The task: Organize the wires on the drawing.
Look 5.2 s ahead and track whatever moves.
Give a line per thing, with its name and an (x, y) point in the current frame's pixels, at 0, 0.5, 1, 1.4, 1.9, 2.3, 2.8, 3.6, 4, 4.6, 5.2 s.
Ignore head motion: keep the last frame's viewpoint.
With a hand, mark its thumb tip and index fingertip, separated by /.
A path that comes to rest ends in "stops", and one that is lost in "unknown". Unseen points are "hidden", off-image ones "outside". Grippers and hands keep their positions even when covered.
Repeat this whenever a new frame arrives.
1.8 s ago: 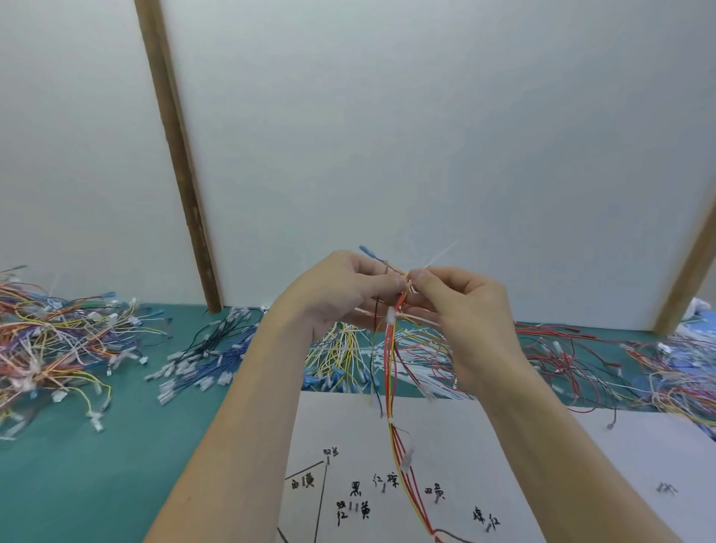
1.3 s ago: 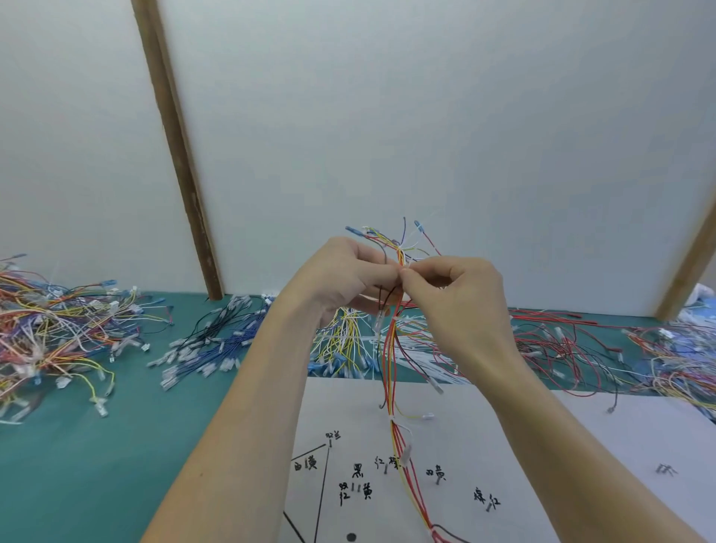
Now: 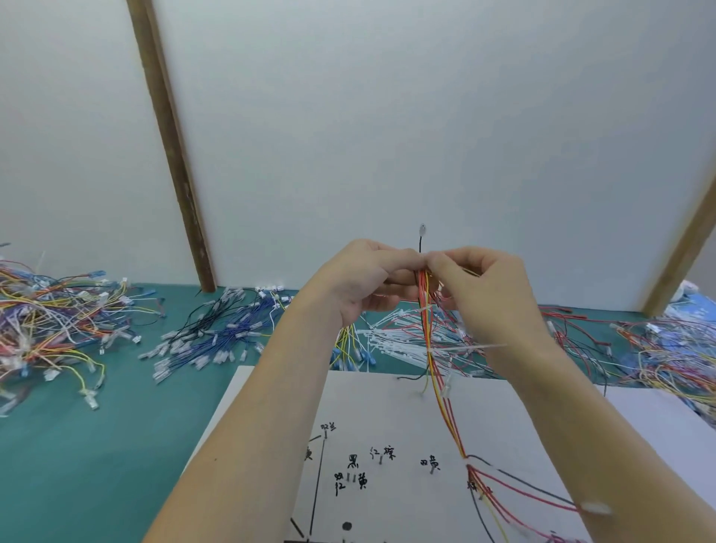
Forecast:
multicolored tied wire harness: (427, 327) (417, 339) (422, 340) (446, 315) (443, 319) (441, 306) (440, 317) (441, 325) (426, 294) (455, 289) (467, 332)
left hand: (427, 259)/(430, 274) (415, 283)/(415, 300) (428, 288)/(430, 300) (422, 252)/(429, 262) (442, 265)/(432, 262) (447, 305)/(435, 320) (442, 314)/(443, 325) (453, 305)/(447, 321) (441, 261)/(447, 263) (442, 248)/(444, 252) (457, 324)/(461, 332)
right hand: (433, 255)/(428, 265) (422, 273)/(417, 282) (441, 286)/(432, 290) (490, 330)/(466, 300) (465, 318)/(447, 315) (457, 301)/(449, 304) (449, 306)/(444, 305) (465, 299)/(456, 301) (416, 342)/(421, 311) (470, 334)/(455, 325) (476, 324)/(473, 331)

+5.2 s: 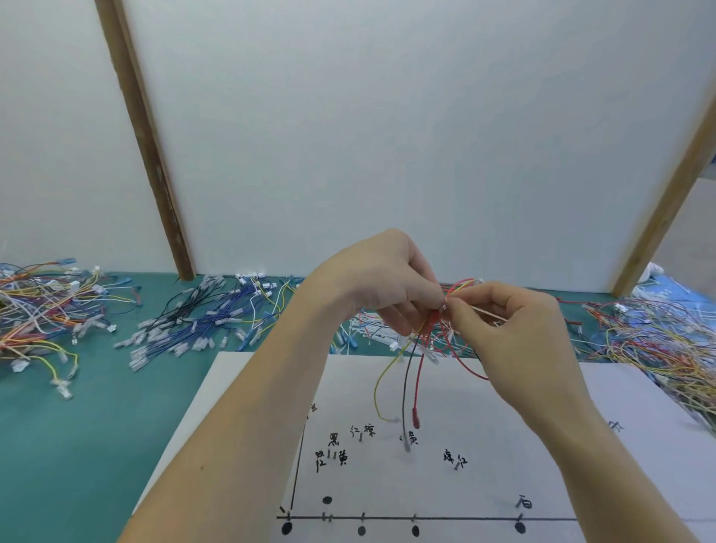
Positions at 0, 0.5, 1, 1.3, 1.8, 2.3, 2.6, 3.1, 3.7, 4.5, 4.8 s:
multicolored tied wire harness: (442, 310) (446, 319) (453, 312) (458, 318) (433, 333) (450, 263) (392, 278) (417, 299) (418, 299) (510, 331) (449, 261)
left hand: (433, 302)/(437, 310) (443, 314)/(447, 323) (446, 310)/(446, 317) (422, 294)/(421, 313) (420, 252)/(430, 269) (378, 215)/(402, 245) (407, 225)/(425, 254) (414, 277)/(420, 276) (404, 290)/(415, 287) (404, 259)/(402, 301) (384, 244)/(392, 241)
right hand: (451, 302)/(447, 308) (459, 314)/(449, 318) (463, 311)/(458, 318) (468, 340)/(468, 349) (463, 420)/(465, 427) (479, 344)/(482, 355) (406, 269)/(411, 268) (446, 268)/(431, 271) (429, 275)/(415, 282) (399, 291)/(384, 295) (420, 318)/(410, 314)

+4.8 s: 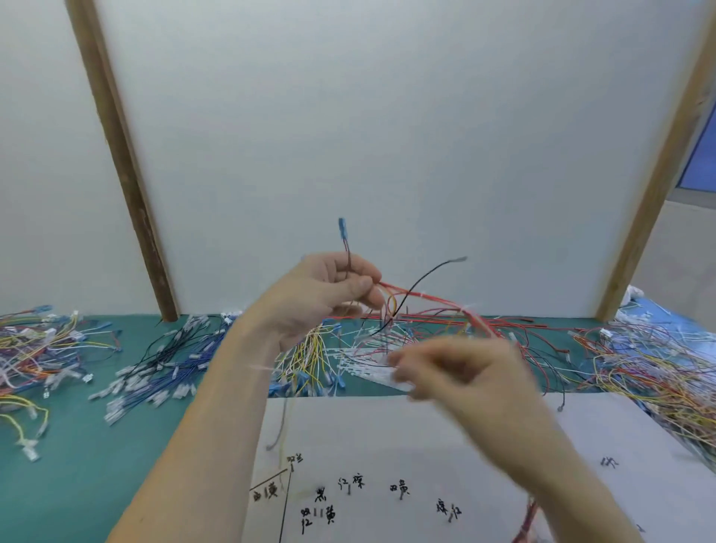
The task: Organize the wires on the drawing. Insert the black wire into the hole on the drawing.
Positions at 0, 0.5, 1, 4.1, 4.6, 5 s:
multicolored tied wire harness: (431, 300) (389, 278) (374, 305) hidden outside outside
left hand: (366, 284)/(374, 282) (343, 252)/(356, 252) (377, 265)/(374, 261) unknown
right hand: (403, 364)/(393, 360) (405, 295)/(388, 305) (387, 333)/(389, 298) unknown

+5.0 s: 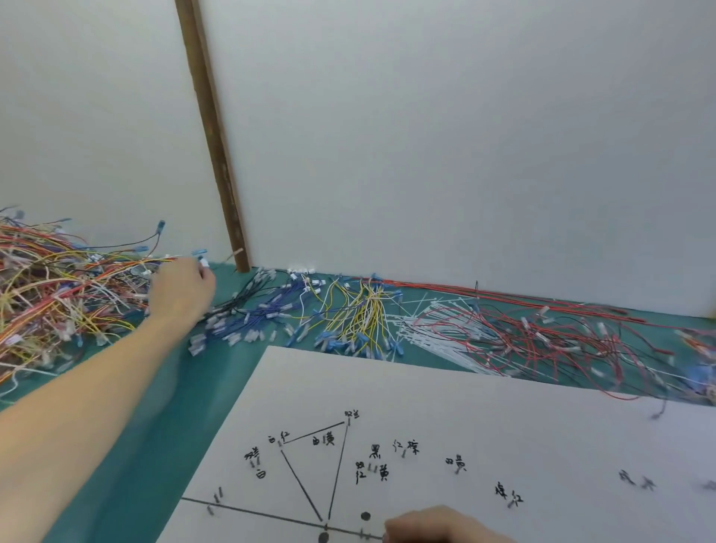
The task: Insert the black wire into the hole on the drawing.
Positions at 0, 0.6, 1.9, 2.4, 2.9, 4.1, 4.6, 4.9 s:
black wire: hidden outside (373, 522) outside outside (368, 542) stops
left hand: (199, 269)/(199, 290) outside (387, 452)/(384, 446) (355, 448)/(381, 468) (367, 455)/(379, 465) (258, 302)/(277, 299) (272, 305)/(278, 305) (221, 215)/(225, 215)

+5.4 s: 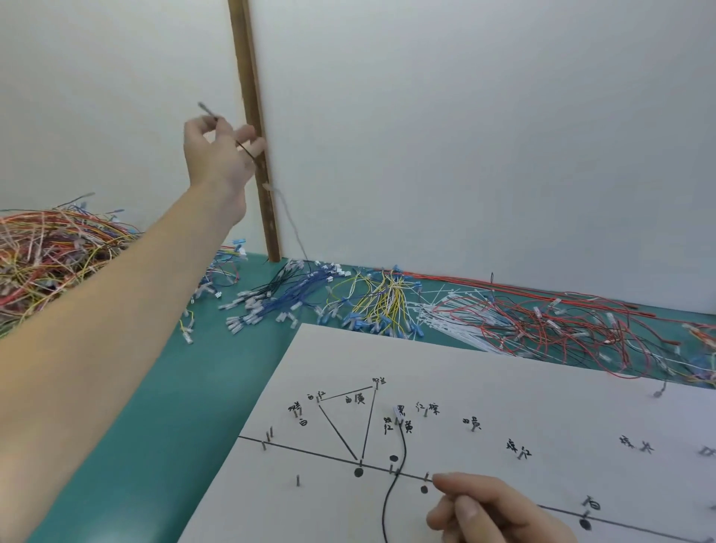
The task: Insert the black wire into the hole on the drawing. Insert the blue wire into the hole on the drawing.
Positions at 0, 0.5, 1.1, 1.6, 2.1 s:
black wire: (248, 153) (222, 120) (427, 436) (358, 321) hidden
left hand: (221, 123)/(224, 123) (211, 106)/(220, 99) (432, 361)/(436, 359) (365, 316)/(377, 312) unknown
right hand: (454, 505)/(427, 500) (448, 510)/(420, 502) (407, 474)/(409, 429) (400, 495)/(389, 470) unknown

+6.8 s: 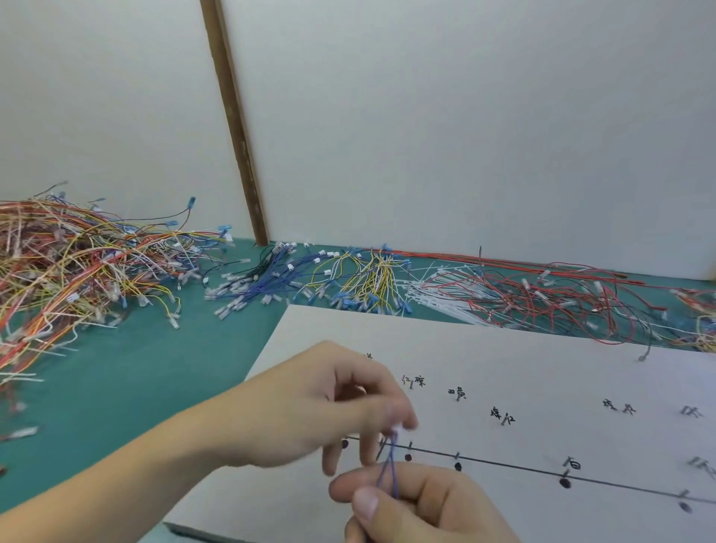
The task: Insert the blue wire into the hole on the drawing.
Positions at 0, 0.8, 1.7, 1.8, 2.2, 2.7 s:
blue wire with white connector: (389, 470) (367, 416) (355, 429) (356, 430) (355, 430) (350, 420)
left hand: (401, 402)/(405, 424) (368, 331)/(371, 342) (365, 349)/(369, 353) (362, 345)/(370, 344) (360, 435)/(359, 432) (347, 454)/(350, 430)
right hand: (331, 535)/(320, 530) (370, 433)/(368, 390) (352, 468)/(343, 431) (357, 475)/(350, 442) (348, 474)/(341, 457) (310, 487)/(305, 489)

